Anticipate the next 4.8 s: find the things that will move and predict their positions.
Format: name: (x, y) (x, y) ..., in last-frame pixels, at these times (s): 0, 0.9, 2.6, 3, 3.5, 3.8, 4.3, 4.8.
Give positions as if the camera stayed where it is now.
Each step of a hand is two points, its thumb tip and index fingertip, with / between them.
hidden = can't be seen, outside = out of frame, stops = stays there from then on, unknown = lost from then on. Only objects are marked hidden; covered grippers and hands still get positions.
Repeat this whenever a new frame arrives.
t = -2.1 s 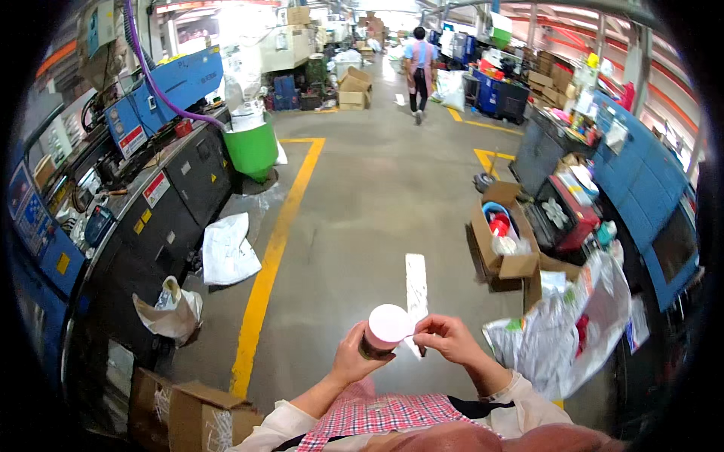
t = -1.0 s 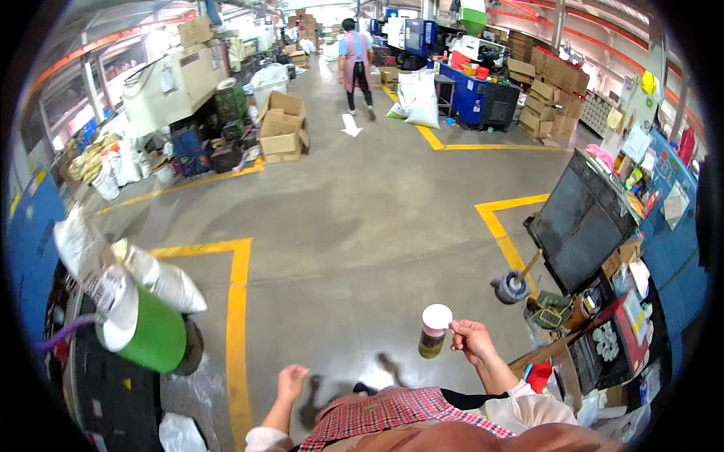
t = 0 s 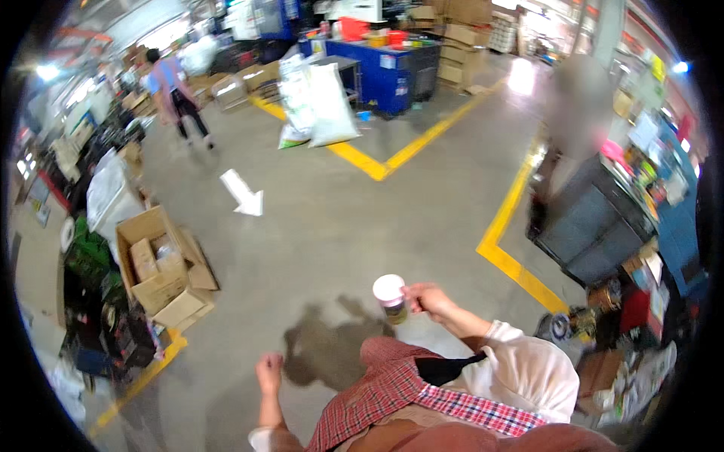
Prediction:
tea bottle with pink lid: (391, 298) (232, 91) (304, 24) (320, 30) (309, 27) hidden hidden hidden
left hand: (278, 358)/(279, 362) (241, 128)/(236, 123) (257, 70)/(258, 70) (260, 72)/(259, 74) (252, 72)/(253, 74) (248, 70)/(248, 72) (251, 71)/(249, 75) (264, 75)/(265, 76)
right hand: (405, 287)/(409, 297) (249, 104)/(248, 108) (314, 29)/(319, 27) (330, 32)/(334, 31) (280, 67)/(283, 67) (272, 60)/(274, 61) (277, 62)/(277, 63) (271, 88)/(272, 89)

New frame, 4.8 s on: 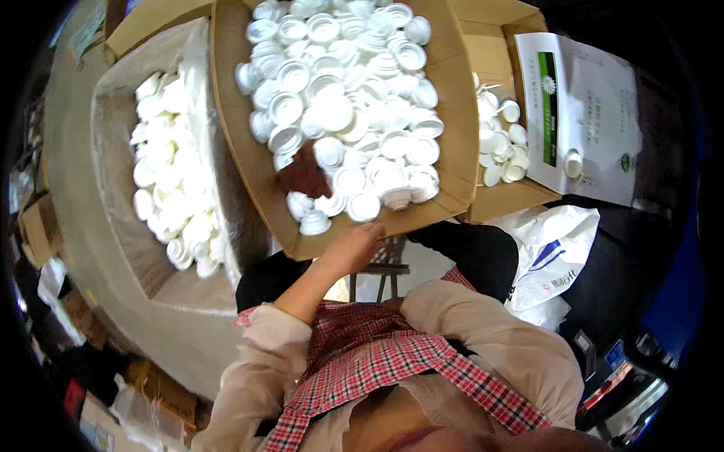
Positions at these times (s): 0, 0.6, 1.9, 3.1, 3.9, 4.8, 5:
cardboard box of white caps: (343, 113) (346, 96) stops
white plastic lid: hidden (505, 152) (349, 149) (327, 156) stops
white plastic lid: hidden hidden hidden (483, 175) (486, 149) (368, 174) (368, 174)
white plastic lid with sprue: hidden hidden hidden (507, 186) (507, 186) (507, 186) (485, 177)
left hand: (384, 252)/(382, 241) (364, 240)/(369, 229) (383, 177)/(380, 158) (365, 210)/(359, 184) (397, 224)/(396, 198) (361, 209)/(358, 182) (359, 211)/(355, 189)
right hand: (370, 289)/(372, 286) (504, 141)/(521, 129) (420, 158)/(440, 118) (482, 169)/(490, 146) (501, 171)/(499, 159) (508, 186)/(510, 168) (478, 178)/(481, 166)

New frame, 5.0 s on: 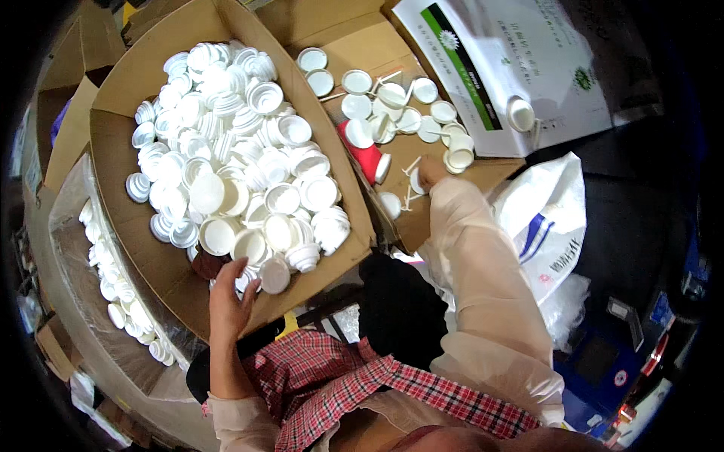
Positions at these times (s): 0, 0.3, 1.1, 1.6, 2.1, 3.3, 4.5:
white plastic lid with sprue: (520, 114) (520, 114) (520, 114) (520, 114) (520, 114) (517, 110) (230, 274)
white plastic lid with sprue: (419, 181) (410, 177) (389, 200) (211, 350) (192, 358) hidden hidden
left hand: (257, 283)/(245, 261) (269, 282)/(259, 262) (286, 293)/(275, 270) (280, 284)/(220, 227) (224, 299)/(189, 266) (251, 260)/(232, 241) (227, 257)/(218, 244)
right hand: (423, 183)/(422, 167) (403, 182)/(399, 174) (390, 207)/(383, 179) (251, 245)/(234, 202) (284, 125)/(303, 76) (500, 129)/(514, 119) (504, 247)/(508, 237)

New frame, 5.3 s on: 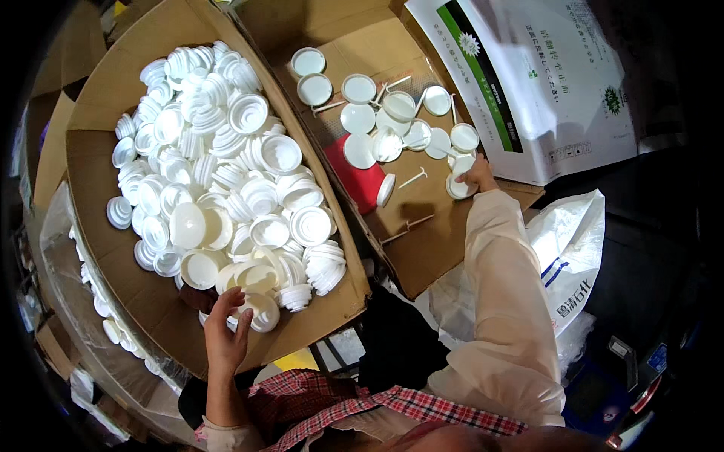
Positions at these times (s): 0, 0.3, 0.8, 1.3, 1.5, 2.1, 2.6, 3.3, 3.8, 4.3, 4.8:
bunch of white plastic lids: (462, 176) (435, 170) (419, 183) (195, 306) (188, 293) (218, 305) (259, 417) hidden hidden hidden hidden
left hand: (247, 311)/(239, 292) (258, 313)/(252, 294) (280, 329)/(260, 295) (199, 294)/(187, 283) (194, 300)/(183, 285) (185, 300)/(186, 293) (285, 423)/(237, 396) (341, 436)/(334, 413) (302, 443)/(292, 433) (270, 432)/(275, 424) (291, 443)/(291, 438)
right hand: (459, 180)/(477, 156) (430, 173)/(447, 150) (414, 204)/(435, 141) (200, 345)/(164, 330) (195, 310)/(173, 291) (228, 305)/(241, 294) (253, 438)/(267, 424) (409, 446)/(401, 432) (361, 441)/(352, 436) outside outside

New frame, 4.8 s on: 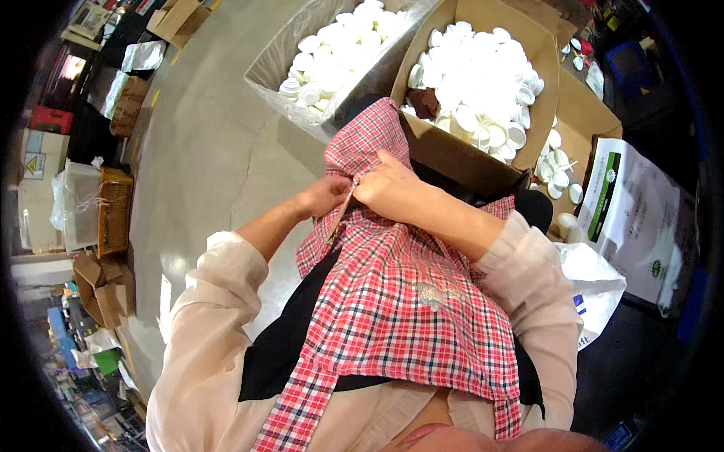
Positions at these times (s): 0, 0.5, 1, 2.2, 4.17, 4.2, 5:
bunch of white plastic lids: hidden hidden hidden (560, 165) (560, 165) (560, 165) (537, 175)
left hand: (349, 194)/(351, 195) (361, 167)/(364, 168) (375, 158)/(372, 165) (497, 120)/(504, 121) (461, 83)/(465, 71) (464, 89)/(469, 80) (473, 114)/(474, 109)
right hand: (371, 195)/(374, 198) (409, 183)/(413, 178) (565, 147)/(564, 127) (518, 125)/(525, 126) (419, 145)/(423, 137) (420, 145)/(424, 136) (545, 175)/(559, 184)

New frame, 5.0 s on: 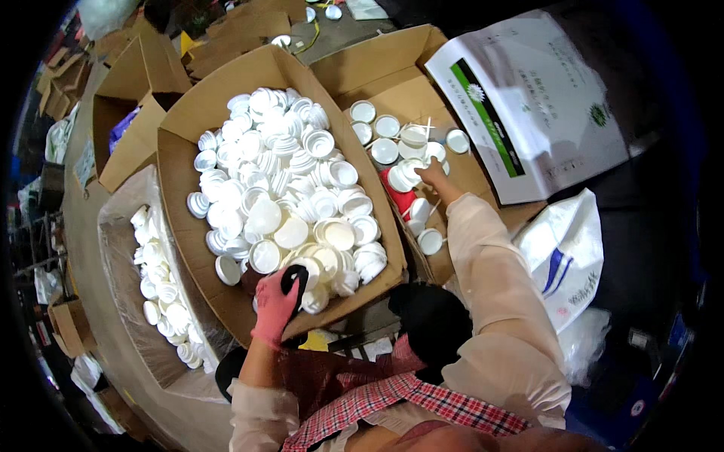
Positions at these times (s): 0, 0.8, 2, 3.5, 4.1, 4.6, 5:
bunch of white plastic lids: (412, 169) (350, 209) (183, 275) (296, 295) hidden hidden hidden
pair of white plastic lids: hidden hidden hidden (426, 231) (426, 231) (434, 231) (353, 236)
left hand: (300, 280)/(296, 267) (312, 267)/(288, 217) (179, 278)/(170, 264) (294, 292)/(293, 259) (304, 282)/(295, 257) (321, 295)/(320, 272) (343, 297)/(305, 232)
right hand: (418, 168)/(438, 154) (363, 223)/(352, 210) (268, 278)/(261, 277) (306, 293)/(308, 273) (479, 248)/(482, 209) (430, 229)/(427, 215) (371, 272)/(362, 252)

